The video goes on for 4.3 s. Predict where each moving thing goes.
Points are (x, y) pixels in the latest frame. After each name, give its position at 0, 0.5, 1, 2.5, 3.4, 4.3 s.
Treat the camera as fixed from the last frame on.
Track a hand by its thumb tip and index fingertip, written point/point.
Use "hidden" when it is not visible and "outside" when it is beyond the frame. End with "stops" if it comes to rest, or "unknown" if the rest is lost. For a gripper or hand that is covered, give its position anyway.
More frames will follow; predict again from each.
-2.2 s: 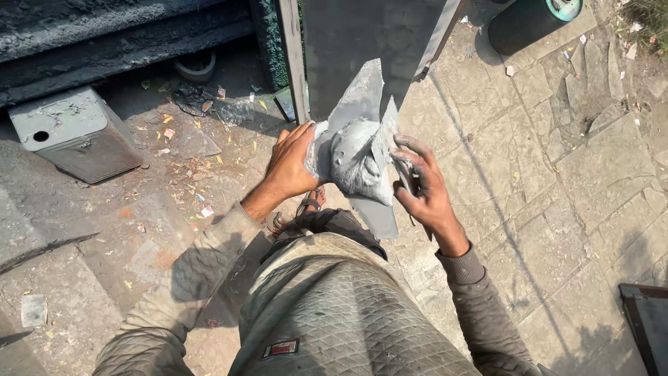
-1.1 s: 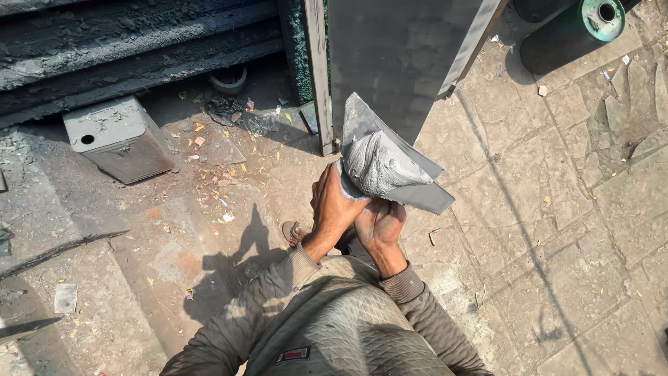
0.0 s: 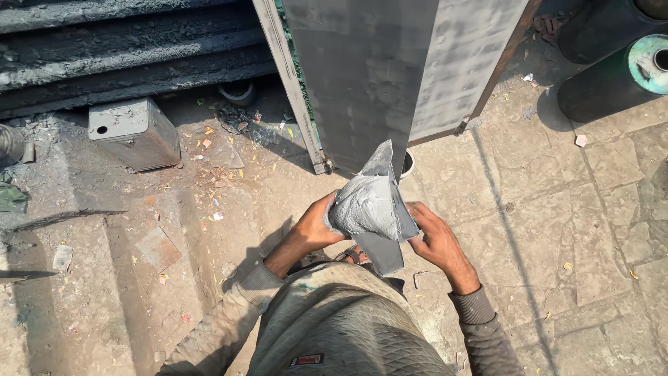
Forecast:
wide scraper loaded with grey putty: (367, 207) (369, 164) (405, 150) (367, 203) (373, 213) (392, 202)
T-shaped putty knife: (405, 217) (405, 173) hidden (383, 183) (390, 195) (415, 186)
dark grey metal cabinet door with rusty back: (360, 75) (360, 75) (360, 75) (354, 78) (313, 115) (317, 94)
left hand: (356, 235)/(356, 195) (364, 195)/(339, 162) (397, 176)/(374, 153) (387, 217)/(358, 215) (391, 224)/(362, 222) (408, 215)/(381, 210)
right hand: (404, 235)/(403, 203) (447, 212)/(442, 195) (478, 176)/(474, 162) (386, 76)/(380, 60) (313, 116)/(307, 96) (432, 112)/(431, 111)

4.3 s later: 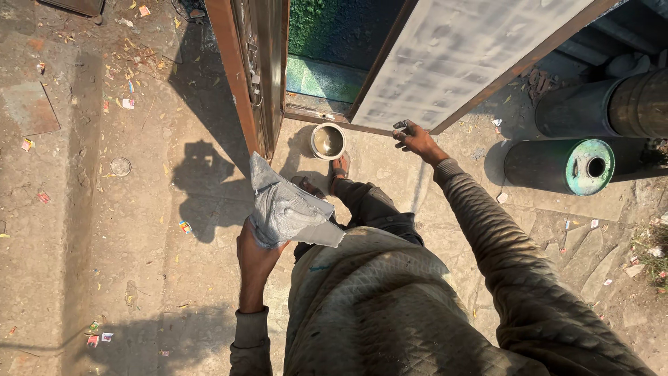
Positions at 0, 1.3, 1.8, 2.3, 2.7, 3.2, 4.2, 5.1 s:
wide scraper loaded with grey putty: (284, 211) (276, 180) (292, 167) (290, 159) (306, 151) (311, 160) stops
T-shaped putty knife: (319, 207) (310, 177) (329, 168) (321, 159) (336, 153) (341, 163) (338, 164) (345, 173)
light grey putty-coated cabinet door: (459, 57) (432, 51) (472, 63) (499, 52) (531, 37) (549, 2) outside outside
left hand: (292, 234)/(267, 213) (286, 204)/(260, 184) (297, 192)/(271, 170) (304, 182)/(280, 156) (317, 173)/(295, 148) (322, 182)/(298, 154) (317, 184)/(294, 159) (310, 182)/(293, 153)
right hand: (394, 131)/(396, 127) (440, 21)/(445, 7) (482, 80)/(472, 59) (480, 96)/(461, 75) (471, 87)/(448, 67) (437, 49)/(421, 31) (424, 34)/(404, 18) (407, 88)/(407, 63)

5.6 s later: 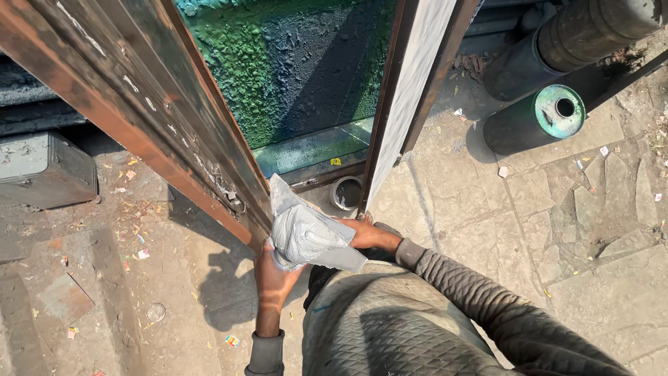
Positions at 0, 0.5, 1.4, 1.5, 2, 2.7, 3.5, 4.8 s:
wide scraper loaded with grey putty: (305, 234) (339, 212) (285, 143) (291, 136) (289, 107) (306, 171) (269, 119) (303, 61)
T-shaped putty knife: (342, 232) (385, 166) (465, 125) (482, 122) (547, 4) (325, 194) (384, 52) (426, 12)
left hand: (309, 258)/(286, 234) (340, 239)/(316, 208) (308, 180)/(277, 144) (300, 167)/(275, 131) (292, 143)/(280, 102) (313, 206)/(290, 161) (279, 149)/(256, 107) (295, 88)/(269, 43)
right hand: (338, 240)/(331, 221) (383, 208)/(384, 177) (485, 160)/(456, 129) (501, 142)/(468, 123) (569, 11)/outside (359, 213)/(332, 184) (384, 64)/(381, 10) (447, 42)/(410, 3)

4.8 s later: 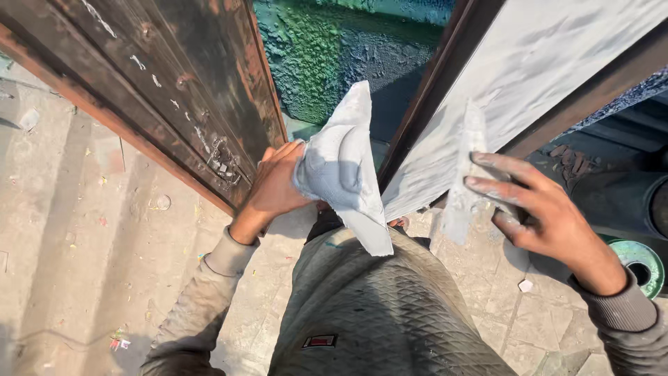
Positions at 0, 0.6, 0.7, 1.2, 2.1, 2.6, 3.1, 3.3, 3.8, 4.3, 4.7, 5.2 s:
wide scraper loaded with grey putty: (342, 167) (273, 146) (298, 160) (311, 163) (329, 172) (332, 170) (405, 191) (401, 181) (372, 203) (419, 165) (350, 148) (334, 183)
T-shaped putty knife: (475, 180) (611, 103) (667, 65) outside (644, 11) (591, 123) (471, 147) (639, 51) outside (495, 149) outside outside
left hand: (327, 191)/(313, 144) (279, 182)/(263, 139) (300, 184)/(287, 140) (312, 182)/(305, 146) (319, 202)/(320, 168) (321, 202)/(321, 157) (370, 213)/(366, 151) (371, 210)/(353, 151) (366, 231)/(344, 186) (389, 168)/(392, 140) (343, 183)/(326, 138) (332, 213)/(317, 177)
right hand: (492, 210)/(458, 173) (624, 129)/(591, 109) outside/(666, 59) outside outside (525, 185)/(593, 112) (474, 200)/(465, 148) (656, 95)/(650, 8) outside (500, 159)/(483, 134) outside outside

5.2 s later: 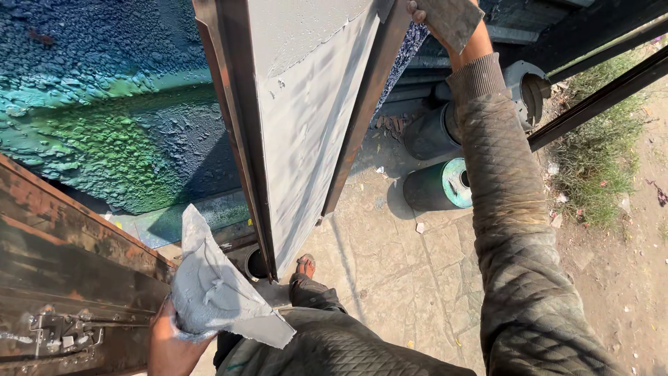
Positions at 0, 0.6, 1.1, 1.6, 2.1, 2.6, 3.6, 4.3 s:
wide scraper loaded with grey putty: (217, 287) (217, 287) (232, 264) (213, 258) (222, 257) (223, 279) (175, 257) (232, 321)
T-shaped putty knife: (444, 16) (446, 30) (417, 78) (312, 140) (338, 190) (472, 46) (296, 262) (295, 257)
left hand: (223, 321)/(197, 287) (221, 320)/(198, 286) (236, 298)/(212, 263) (217, 286)/(201, 252) (224, 292)/(202, 238) (218, 319)/(193, 277) (182, 291)/(161, 247) (212, 280)/(210, 267)
right hand: outside (472, 8)/(438, 6) (416, 50)/(401, 37) (336, 174)/(314, 110) (357, 232)/(329, 191) (459, 11)/(439, 4) (314, 292)/(292, 253) (312, 261)/(288, 241)

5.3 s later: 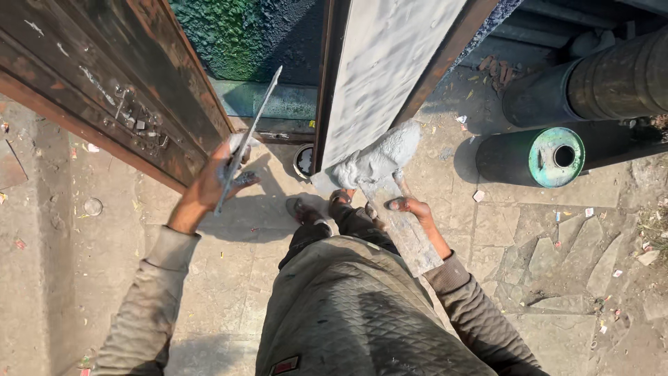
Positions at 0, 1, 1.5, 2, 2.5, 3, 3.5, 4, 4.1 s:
wide scraper loaded with grey putty: (246, 141) (332, 130) (280, 139) (274, 170) (284, 190) (296, 227) (335, 162) (284, 134) (275, 130)
T-shaped putty knife: (384, 190) (392, 160) outside outside (333, 26) (322, 103) (365, 152) (372, 150) (376, 137)
left hand: (246, 160)/(252, 136) (310, 149)/(303, 97) (283, 165)/(256, 128) (283, 192)/(259, 166) (296, 208)/(272, 187) (308, 242)/(280, 220) (327, 175)/(309, 156) (284, 157)/(267, 122) (282, 154)/(261, 121)
right hand: (392, 204)/(368, 201) (440, 195)/(398, 170) outside outside (340, 46)/(342, 10) (325, 108)/(324, 92) (371, 169)/(361, 132) (396, 161)/(367, 141) (392, 157)/(365, 130)

